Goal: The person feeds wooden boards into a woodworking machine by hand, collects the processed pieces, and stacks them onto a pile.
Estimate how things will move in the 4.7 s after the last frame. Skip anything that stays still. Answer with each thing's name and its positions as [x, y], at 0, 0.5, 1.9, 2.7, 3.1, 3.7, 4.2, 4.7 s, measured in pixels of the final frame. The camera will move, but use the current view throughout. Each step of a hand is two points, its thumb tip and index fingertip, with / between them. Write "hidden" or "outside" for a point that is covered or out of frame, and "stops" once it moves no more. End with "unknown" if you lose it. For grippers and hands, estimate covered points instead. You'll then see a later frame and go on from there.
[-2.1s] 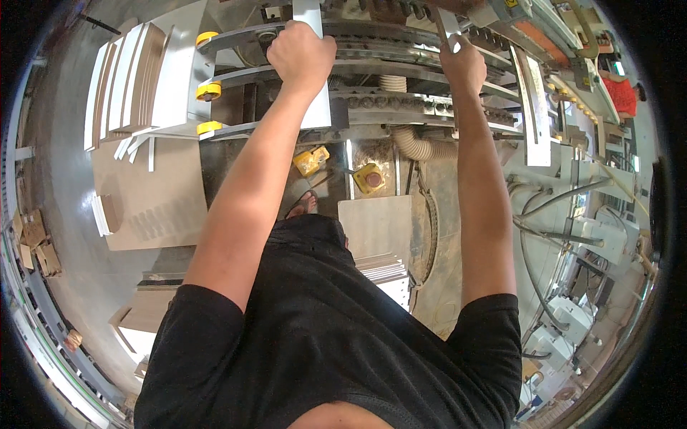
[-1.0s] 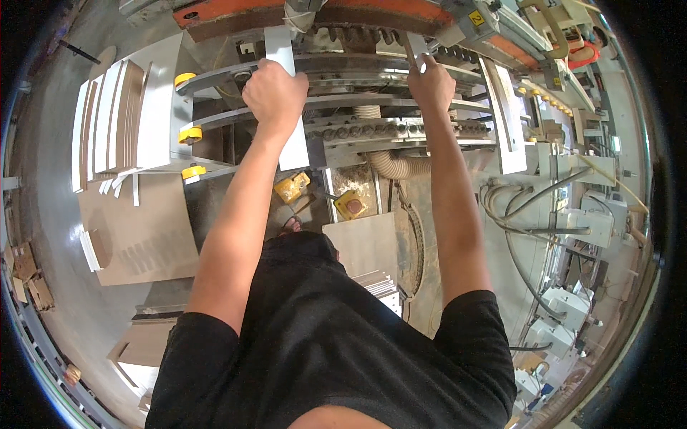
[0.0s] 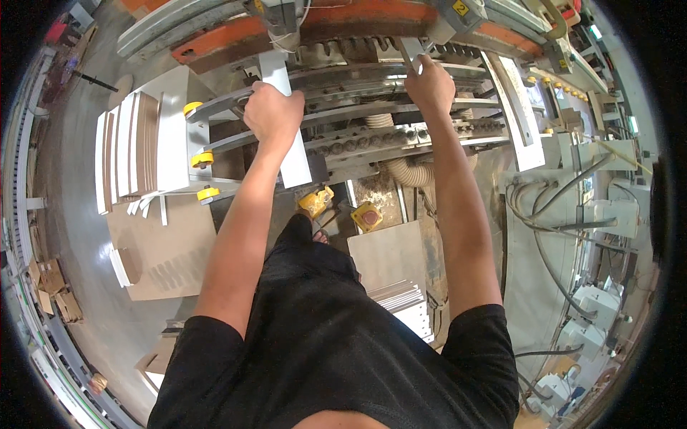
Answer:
left hand: [293, 95]/[268, 96] [297, 90]/[266, 86] [303, 87]/[275, 86] [303, 86]/[273, 86] [304, 86]/[273, 86] [305, 91]/[274, 89] [300, 84]/[272, 83] [297, 85]/[267, 84]

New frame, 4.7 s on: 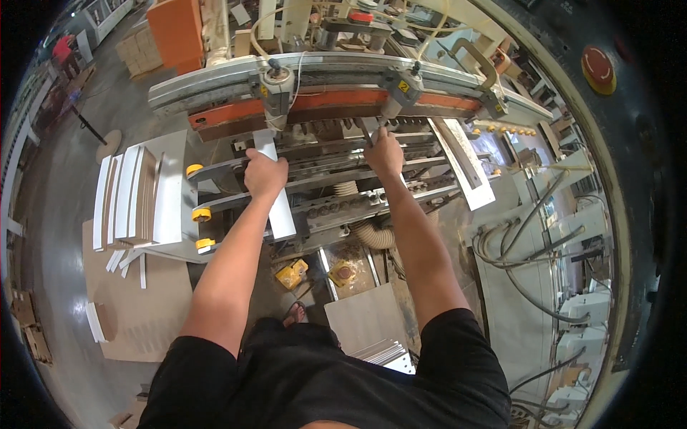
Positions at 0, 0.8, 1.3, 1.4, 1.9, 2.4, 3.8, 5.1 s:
left hand: [281, 160]/[257, 158] [282, 160]/[258, 158] [283, 161]/[261, 159] [281, 161]/[258, 158] [287, 160]/[265, 157] [288, 159]/[265, 156] [269, 162]/[251, 162] [280, 169]/[267, 168]

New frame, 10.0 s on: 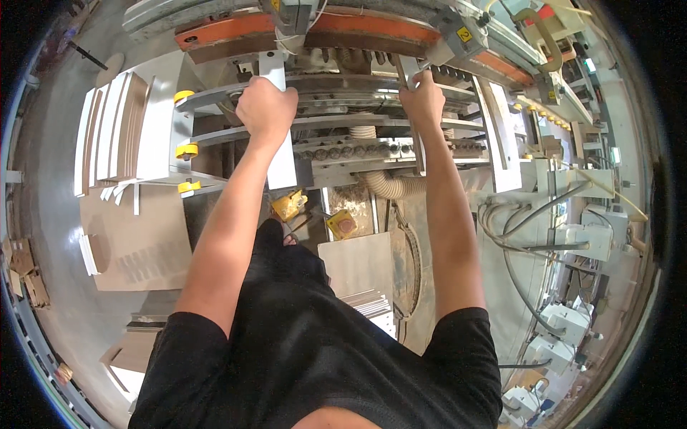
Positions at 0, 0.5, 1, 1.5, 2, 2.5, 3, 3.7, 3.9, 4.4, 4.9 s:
narrow white laminated boards: [277, 120] [282, 115] [288, 119] [291, 121] [291, 121] [290, 118] [285, 115] [293, 120] stops
left hand: [287, 89]/[268, 94] [280, 85]/[269, 94] [287, 90]/[273, 92] [296, 92]/[279, 95] [292, 90]/[276, 92] [287, 85]/[271, 88] [278, 80]/[265, 86] [288, 86]/[273, 90] [291, 84]/[277, 90] stops
right hand: [404, 92]/[417, 80] [408, 87]/[420, 79] [412, 89]/[424, 89] [411, 88]/[427, 89] [410, 87]/[424, 87] [406, 84]/[421, 83] [404, 81]/[417, 76] [409, 85]/[423, 79] stops

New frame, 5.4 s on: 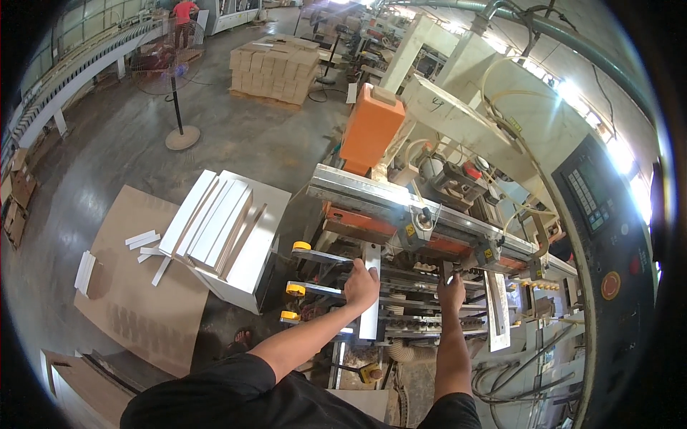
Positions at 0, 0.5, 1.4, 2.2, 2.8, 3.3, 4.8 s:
narrow white laminated boards: [370, 293] [370, 293] [369, 291] [370, 290] [370, 290] [370, 290] [358, 324]
narrow white laminated boards: [449, 300] [449, 301] [424, 315] [385, 330] [382, 327] [336, 357] [341, 315]
left hand: [374, 269]/[361, 268] [374, 270]/[361, 269] [372, 269]/[357, 261] [389, 336]/[391, 338] [382, 333]/[388, 330] [362, 355]/[357, 358] [354, 305]/[358, 301]
right hand: [443, 279]/[452, 276] [443, 281]/[452, 277] [415, 309]/[430, 300] [410, 311]/[403, 306] [400, 310]/[414, 306] [366, 365]/[368, 339] [363, 344]/[365, 329]

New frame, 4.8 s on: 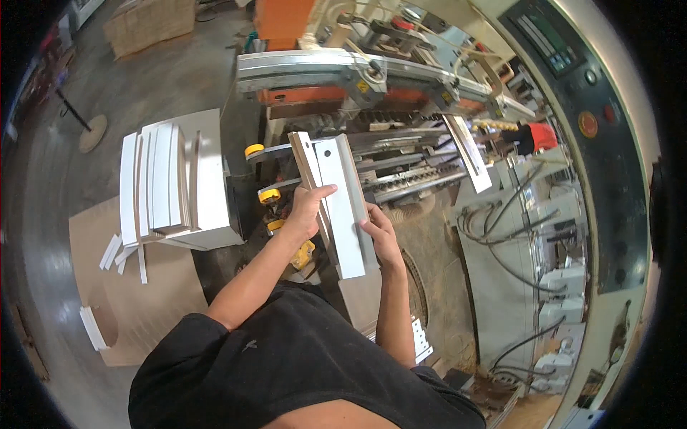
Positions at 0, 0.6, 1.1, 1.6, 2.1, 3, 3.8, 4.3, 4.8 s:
narrow white laminated boards: [346, 204] [345, 198] [349, 223] [338, 222] [372, 230] [416, 293] [371, 364] [378, 362] [385, 361]
narrow white laminated boards: [324, 202] [332, 202] [332, 227] [324, 227] [359, 231] [402, 288] [364, 364] [373, 364] [381, 364]
left hand: [333, 185]/[334, 180] [344, 189]/[350, 192] [318, 154]/[321, 157] [321, 159]/[323, 168] [383, 223]/[380, 167] [423, 256]/[422, 222] [344, 196]/[341, 187] [367, 203]/[340, 203] [360, 186]/[330, 192]
right hand: [359, 222]/[354, 205] [342, 248]/[358, 213] [364, 245]/[347, 215] [360, 211]/[339, 204] [343, 287]/[352, 246] [394, 309]/[415, 276] [356, 364]/[371, 361] [337, 397]/[346, 394] [371, 372]/[390, 363]

